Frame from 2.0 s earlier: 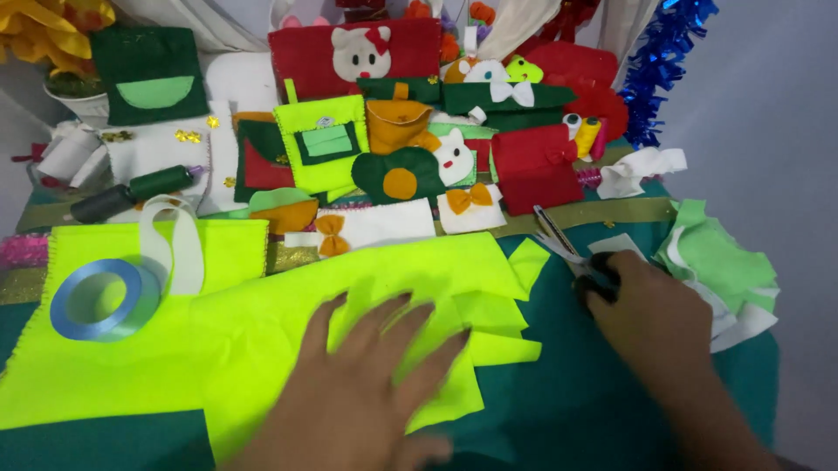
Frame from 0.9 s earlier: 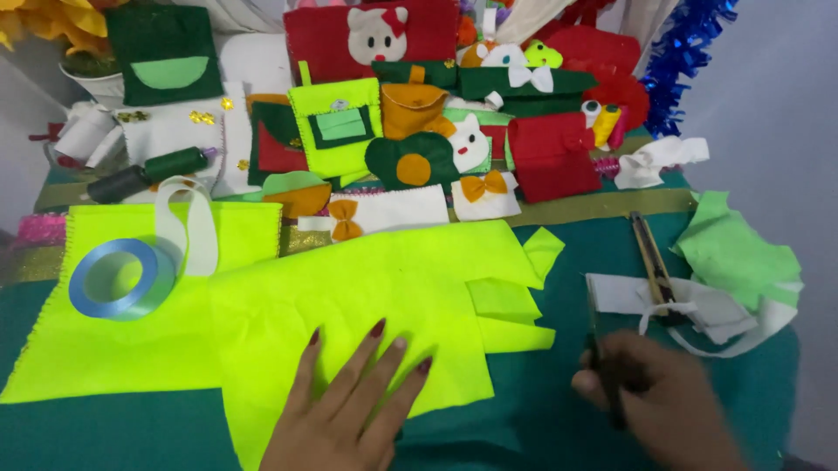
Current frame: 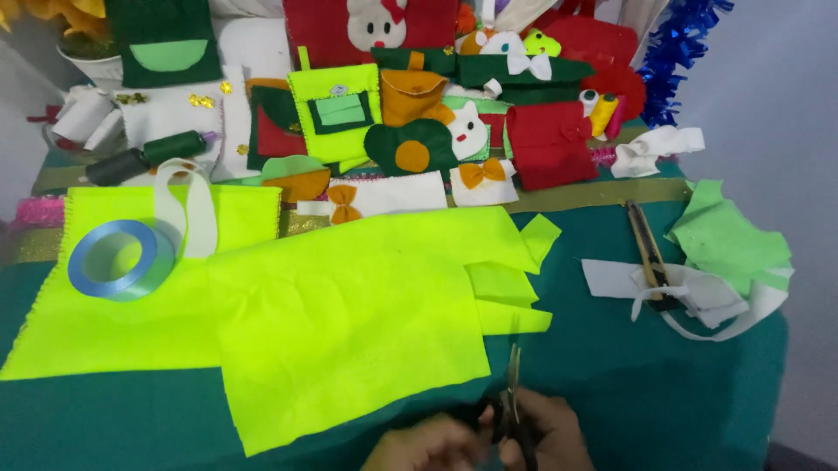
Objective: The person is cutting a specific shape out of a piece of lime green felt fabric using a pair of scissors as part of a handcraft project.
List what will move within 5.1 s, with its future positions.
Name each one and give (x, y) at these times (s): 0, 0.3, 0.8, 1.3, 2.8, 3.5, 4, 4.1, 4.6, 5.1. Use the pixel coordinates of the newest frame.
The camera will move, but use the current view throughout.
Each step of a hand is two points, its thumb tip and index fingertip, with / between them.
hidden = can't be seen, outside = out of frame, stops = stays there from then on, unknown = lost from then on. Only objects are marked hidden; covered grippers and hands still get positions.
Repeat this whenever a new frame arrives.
lime green felt piece with jagged edge: (367, 321) (367, 321) (367, 321) (371, 319) (451, 213) (431, 218) (436, 217) (437, 216) (431, 221) (435, 223)
black-handled scissors: (511, 403) (528, 405) (548, 395) (428, 196) (547, 235) (566, 309) (530, 331) (539, 316) (538, 305) (532, 299)
left hand: (478, 470)/(480, 456) (435, 407)/(469, 385) (408, 405)/(469, 407) (375, 379)/(448, 385) (435, 245)/(443, 206) (432, 262)/(405, 165) (434, 269)/(406, 157) (435, 272)/(407, 158) (436, 276)/(404, 157) (428, 282)/(396, 167)
right hand: (502, 437)/(483, 425) (508, 434)/(499, 410) (522, 421)/(514, 395) (422, 227)/(414, 186) (546, 230)/(512, 257) (570, 341)/(569, 337) (531, 334)/(518, 365) (537, 323)/(524, 355) (531, 310)/(522, 337) (559, 308)/(524, 340)

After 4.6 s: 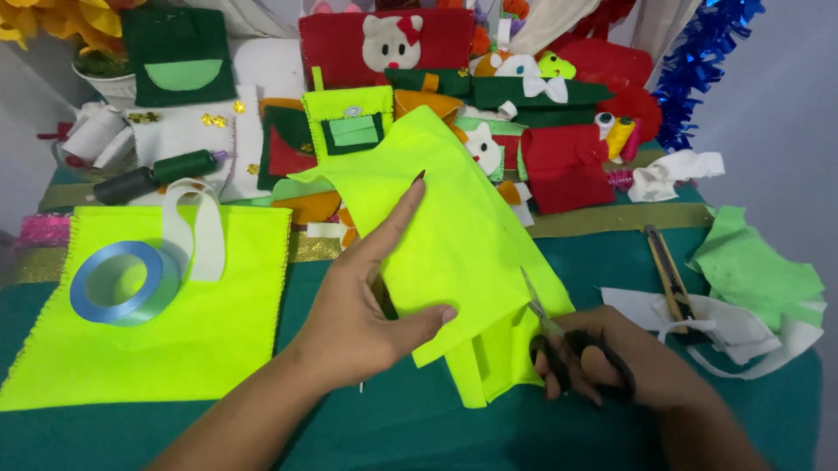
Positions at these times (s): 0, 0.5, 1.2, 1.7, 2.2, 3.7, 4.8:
black-handled scissors: (554, 334) (551, 330) (549, 336) (545, 336) (546, 337) (518, 329) (520, 328)
left hand: (454, 307)/(421, 183) (444, 313)/(412, 191) (430, 339)/(377, 195) (420, 339)/(370, 188) (420, 340)/(368, 186) (413, 345)/(369, 184) (403, 324)/(359, 184)
right hand: (547, 339)/(537, 367) (581, 342)/(541, 372) (577, 350)/(540, 371) (554, 361)/(523, 358) (545, 364)/(526, 361) (519, 343)/(513, 363) (530, 354)/(512, 362)

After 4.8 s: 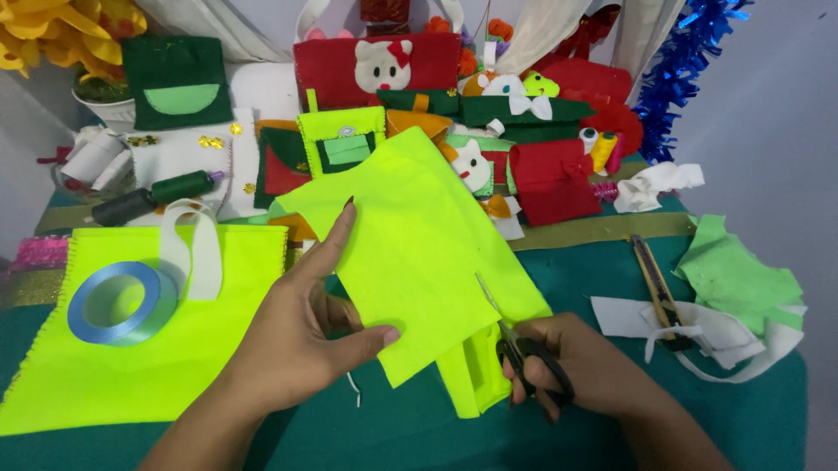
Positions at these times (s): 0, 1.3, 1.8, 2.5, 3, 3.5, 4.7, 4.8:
black-handled scissors: (511, 338) (509, 339) (509, 338) (509, 337) (510, 339) (509, 336) (498, 318) (498, 318)
right hand: (521, 363)/(505, 372) (509, 356)/(504, 372) (506, 359)/(499, 366) (502, 357)/(496, 362) (502, 359)/(494, 365) (503, 348)/(498, 369) (493, 329)/(472, 341) (494, 329)/(472, 342)

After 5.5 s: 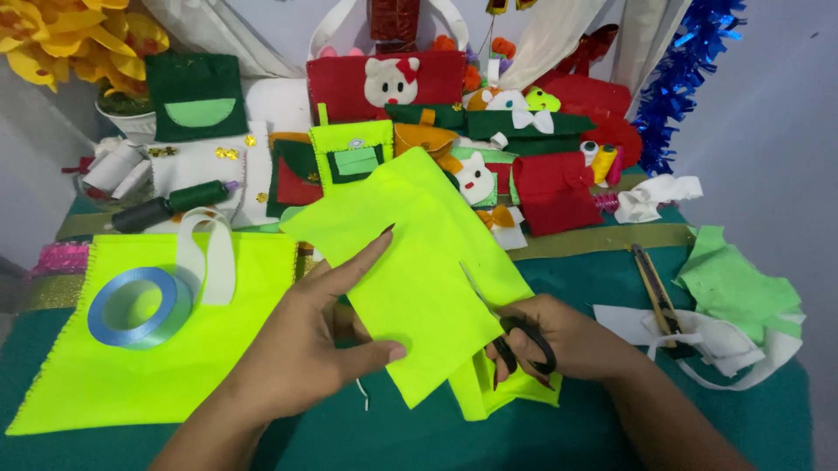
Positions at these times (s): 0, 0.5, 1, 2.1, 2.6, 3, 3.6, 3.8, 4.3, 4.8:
black-handled scissors: (503, 324) (500, 323) (499, 321) (496, 323) (495, 323) (495, 324) (488, 322) (479, 309) stops
left hand: (402, 349)/(388, 229) (400, 351)/(357, 211) (399, 350)/(354, 213) (396, 352)/(351, 212) (395, 352)/(350, 214) (395, 352)/(351, 213) (398, 354)/(351, 212) (398, 353)/(351, 209) (395, 355)/(349, 215) (399, 358)/(349, 217)
right hand: (498, 335)/(481, 345) (496, 339)/(469, 335) (501, 342)/(478, 347) (492, 341)/(485, 355) (489, 345)/(488, 354) (490, 345)/(490, 358) (485, 331)/(484, 361) (473, 322)/(468, 345) stops

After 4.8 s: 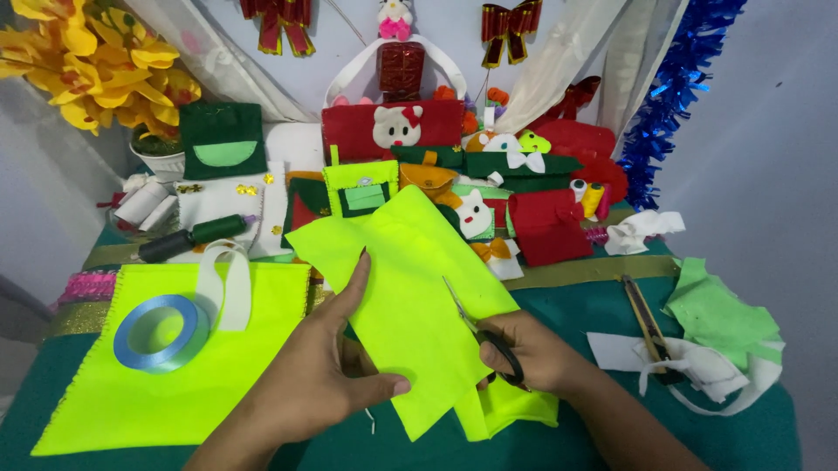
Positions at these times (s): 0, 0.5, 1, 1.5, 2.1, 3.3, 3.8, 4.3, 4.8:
black-handled scissors: (479, 332) (478, 333) (481, 332) (482, 332) (481, 333) (488, 342) (541, 358) (589, 176) (534, 318)
left hand: (408, 381)/(362, 251) (408, 385)/(363, 251) (402, 351)/(376, 251) (398, 355)/(363, 244) (400, 356)/(364, 243) (400, 354)/(362, 240) (386, 334)/(380, 255) (395, 327)/(397, 261) (402, 327)/(387, 249)
right hand: (479, 347)/(479, 363) (477, 350)/(467, 362) (482, 347)/(479, 360) (483, 347)/(479, 360) (482, 349)/(468, 358) (485, 359)/(484, 371) (548, 387)/(537, 386) (611, 191)/(586, 204) (536, 358)/(530, 323)

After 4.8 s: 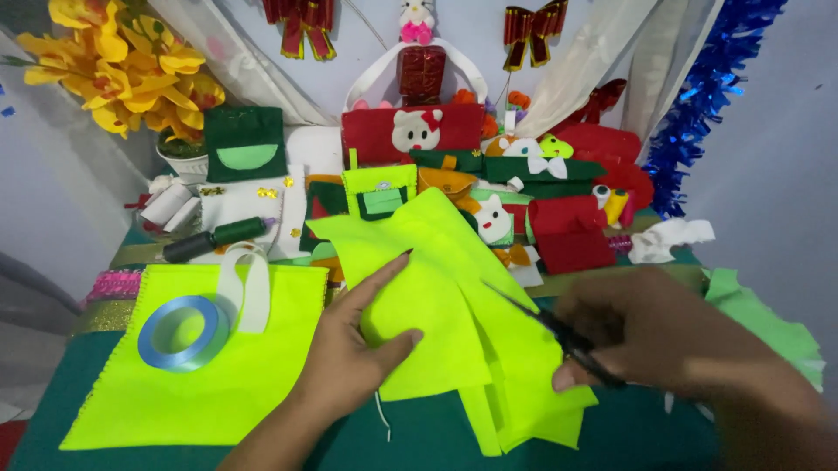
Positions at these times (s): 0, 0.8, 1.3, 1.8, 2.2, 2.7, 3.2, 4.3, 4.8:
lime green felt piece with jagged edge: (452, 317) (444, 322) (451, 321) (481, 221) (482, 338) (458, 363) (461, 346) (465, 333) (466, 339)
black-handled scissors: (555, 328) (550, 243) (443, 221) (783, 99) (766, 348) (567, 375) (557, 402) (568, 350) (584, 374)
left hand: (419, 334)/(405, 254) (409, 333)/(404, 258) (414, 330)/(412, 274) (354, 266)/(338, 155) (445, 318)/(476, 296) (420, 353)/(472, 292) (422, 350)/(475, 286) (428, 336)/(475, 260) (428, 334)/(470, 256)
right hand: (558, 370)/(550, 332) (531, 258)/(531, 251) (447, 244)/(463, 227) (608, 245)/(579, 178) (698, 337)/(739, 330) (588, 414)/(555, 416) (562, 438)/(563, 424) (608, 368)/(544, 359) (578, 419)/(568, 391)

